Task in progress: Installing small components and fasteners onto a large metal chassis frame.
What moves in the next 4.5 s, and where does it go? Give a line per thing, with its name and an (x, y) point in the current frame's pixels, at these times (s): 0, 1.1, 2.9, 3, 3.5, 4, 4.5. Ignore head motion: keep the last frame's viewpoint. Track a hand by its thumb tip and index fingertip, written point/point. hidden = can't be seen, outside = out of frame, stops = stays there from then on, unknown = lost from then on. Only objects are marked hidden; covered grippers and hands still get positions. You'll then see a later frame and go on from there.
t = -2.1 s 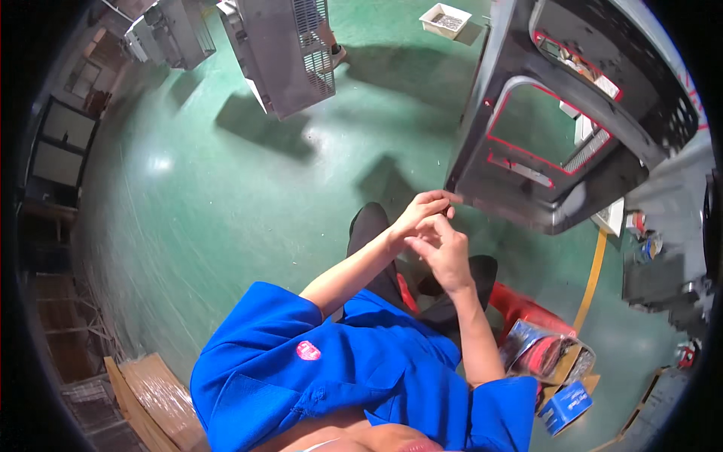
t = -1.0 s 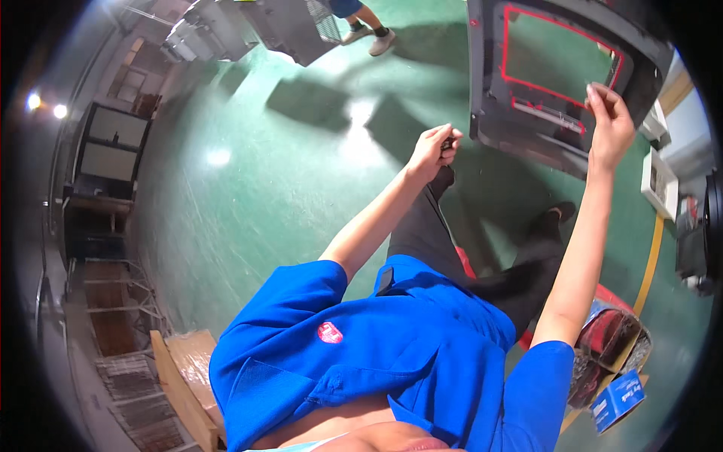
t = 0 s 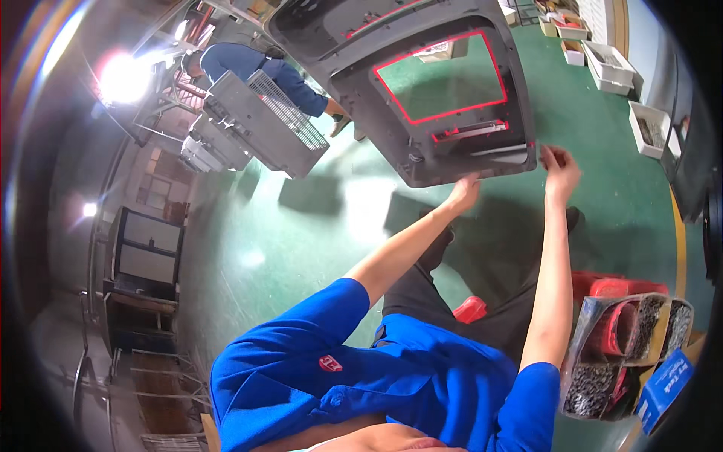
gray chassis frame with red-edged openings: (424, 79) (410, 105) (375, 77) (373, 79) (385, 79) (396, 99) (417, 106)
left hand: (481, 186)/(483, 176) (475, 167)/(477, 176) (482, 177)/(489, 180) (483, 178)/(491, 182) (489, 176)/(494, 178) (489, 170)/(493, 169) (476, 163)/(481, 163)
right hand: (547, 146)/(548, 146) (506, 61)/(509, 52) outside outside outside (548, 70)/(543, 75) (568, 213)/(564, 215)

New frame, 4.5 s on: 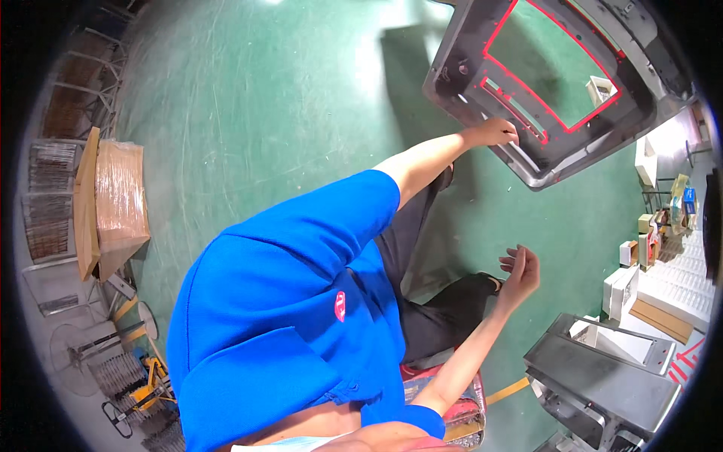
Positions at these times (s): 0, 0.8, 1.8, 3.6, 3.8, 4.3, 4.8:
gray chassis frame with red-edged openings: (559, 70) (576, 71) stops
gray chassis frame with red-edged openings: (604, 379) (604, 379) (604, 379) (604, 379) (604, 379) (604, 379) (607, 340)
handful of small fasteners: hidden hidden hidden (488, 309) (492, 303) (493, 290) hidden
left hand: (514, 141)/(515, 145) (492, 250)/(494, 263) (498, 314)/(500, 323) (505, 303)/(505, 308) (511, 296)/(513, 302) (510, 281)/(509, 290) (532, 266)/(527, 267)
right hand: (522, 250)/(518, 247) (485, 263)/(492, 259) (531, 345)/(535, 341) (624, 320)/(629, 319) (525, 304)/(531, 299) (505, 294)/(508, 292) (536, 298)/(555, 295)

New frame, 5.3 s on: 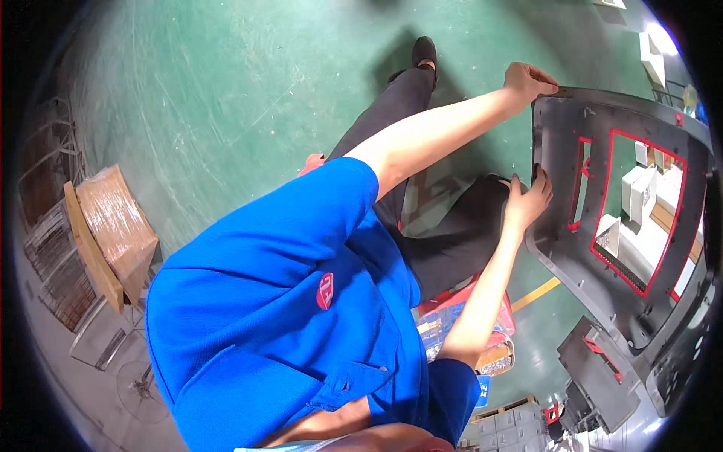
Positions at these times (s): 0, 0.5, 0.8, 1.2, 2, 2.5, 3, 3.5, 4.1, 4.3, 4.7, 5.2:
gray chassis frame with red-edged openings: (633, 220) (628, 218) (633, 219) (645, 211) (677, 250) (677, 206) (690, 233) (674, 254) (655, 240) (647, 223) (638, 248) (665, 273)
left hand: (554, 90)/(554, 87) (542, 88)/(539, 83) (549, 88)/(540, 84) (524, 73)/(522, 78) (524, 186)/(525, 190) (527, 145)/(532, 136) (523, 175)/(529, 163) (550, 200)/(543, 197) (550, 218)/(549, 219) (547, 217)/(554, 216) (533, 206)/(548, 202) (537, 220)/(543, 215)
right hand: (517, 176)/(540, 166) (508, 180)/(531, 167) (507, 181)/(530, 169) (507, 181)/(529, 169) (654, 275)/(672, 279) (691, 262)/(694, 264) (688, 302)/(694, 298) (685, 337)/(686, 337) (691, 321)/(691, 320) (610, 254)/(613, 253) (543, 205)/(546, 200) (650, 321)/(655, 317)

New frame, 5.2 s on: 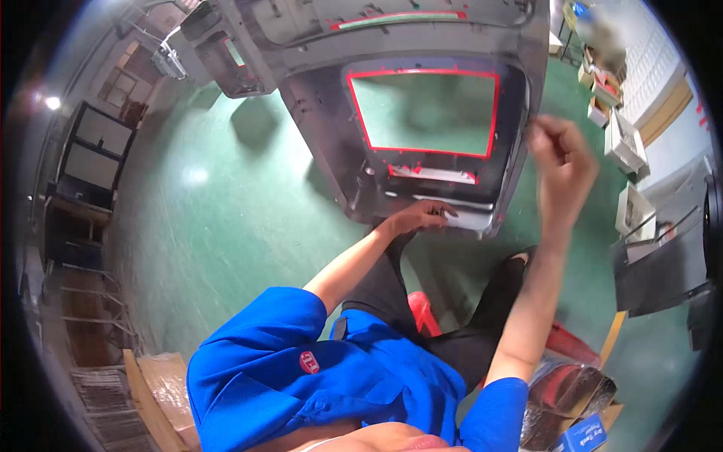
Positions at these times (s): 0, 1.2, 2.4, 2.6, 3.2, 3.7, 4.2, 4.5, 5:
gray chassis frame with red-edged openings: (418, 107) (426, 104) (427, 140) stops
gray chassis frame with red-edged openings: (663, 258) (663, 258) (663, 258) (663, 258) (663, 258) (663, 258) (644, 350) (626, 345) (626, 345)
handful of small fasteners: hidden hidden (495, 354) (492, 352) (476, 358) (472, 360) (472, 361) (473, 359) (501, 353)
left hand: (447, 223)/(455, 218) (461, 221)/(468, 216) (510, 347)/(523, 339) (504, 342)/(515, 342) (485, 355)/(493, 348) (485, 354)/(491, 349) (485, 353)/(490, 352) (485, 353)/(491, 351) (516, 351)/(523, 346)
right hand: (531, 132)/(535, 124) (590, 35)/(594, 26) (508, 352)/(508, 348) (528, 349)/(529, 346) (586, 348)/(587, 348) (590, 341)/(592, 340) (598, 324)/(593, 322) (554, 323)/(554, 317) (520, 351)/(518, 350)

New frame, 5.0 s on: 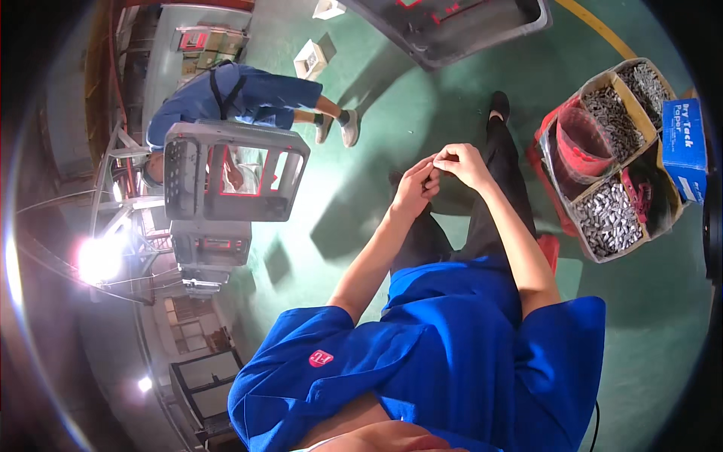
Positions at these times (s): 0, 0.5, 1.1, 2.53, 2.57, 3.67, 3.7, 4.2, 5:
gray chassis frame with red-edged openings: (452, 25) (452, 26) (461, 32) outside outside outside outside (408, 3) (420, 5)
left hand: (430, 165)/(440, 155) (431, 94)/(432, 74) (433, 102)/(441, 82) (431, 83)/(444, 74) (434, 82)/(448, 74) (490, 30)/(494, 31) (492, 29)/(496, 31) (471, 57)/(479, 53) (489, 77)/(497, 80)
right hand: (437, 161)/(438, 163) (465, 97)/(467, 96) (470, 88)/(473, 85) (437, 84)/(433, 81) (439, 83)/(436, 81) (564, 24)/(566, 27) (562, 27)/(564, 30) (535, 45)/(537, 46) (556, 48)/(560, 50)

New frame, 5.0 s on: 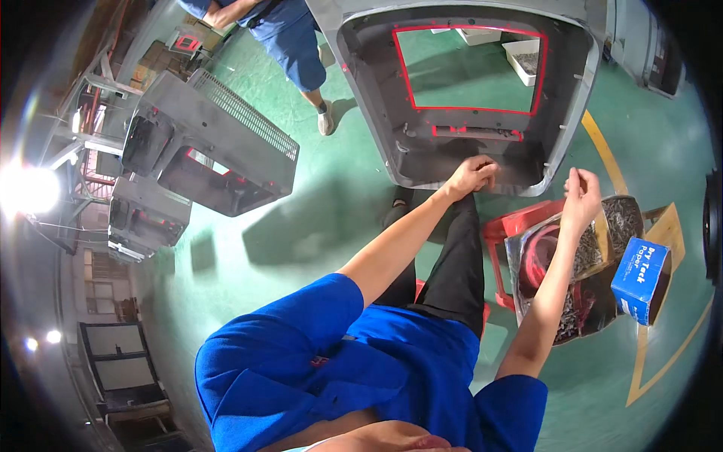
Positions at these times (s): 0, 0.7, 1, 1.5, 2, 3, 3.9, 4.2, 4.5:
gray chassis frame with red-edged openings: (465, 73) (497, 60) (503, 61) (488, 44) (478, 35) (496, 48) (513, 45) stops
left hand: (493, 166)/(498, 170) (497, 181)/(504, 175) (497, 177)/(507, 174) (500, 181)/(508, 179) (497, 178)/(506, 176) (408, 222)/(407, 227) (413, 275)/(402, 287) (418, 267)/(416, 280) (435, 245)/(443, 248)
right hand: (566, 169)/(567, 171) (518, 167)/(523, 165) (633, 131)/(634, 125) (612, 107)/(614, 104) (605, 99)/(609, 98) (581, 96)/(603, 88) (573, 228)/(580, 213) (579, 232)/(582, 213) (586, 230)/(588, 227)

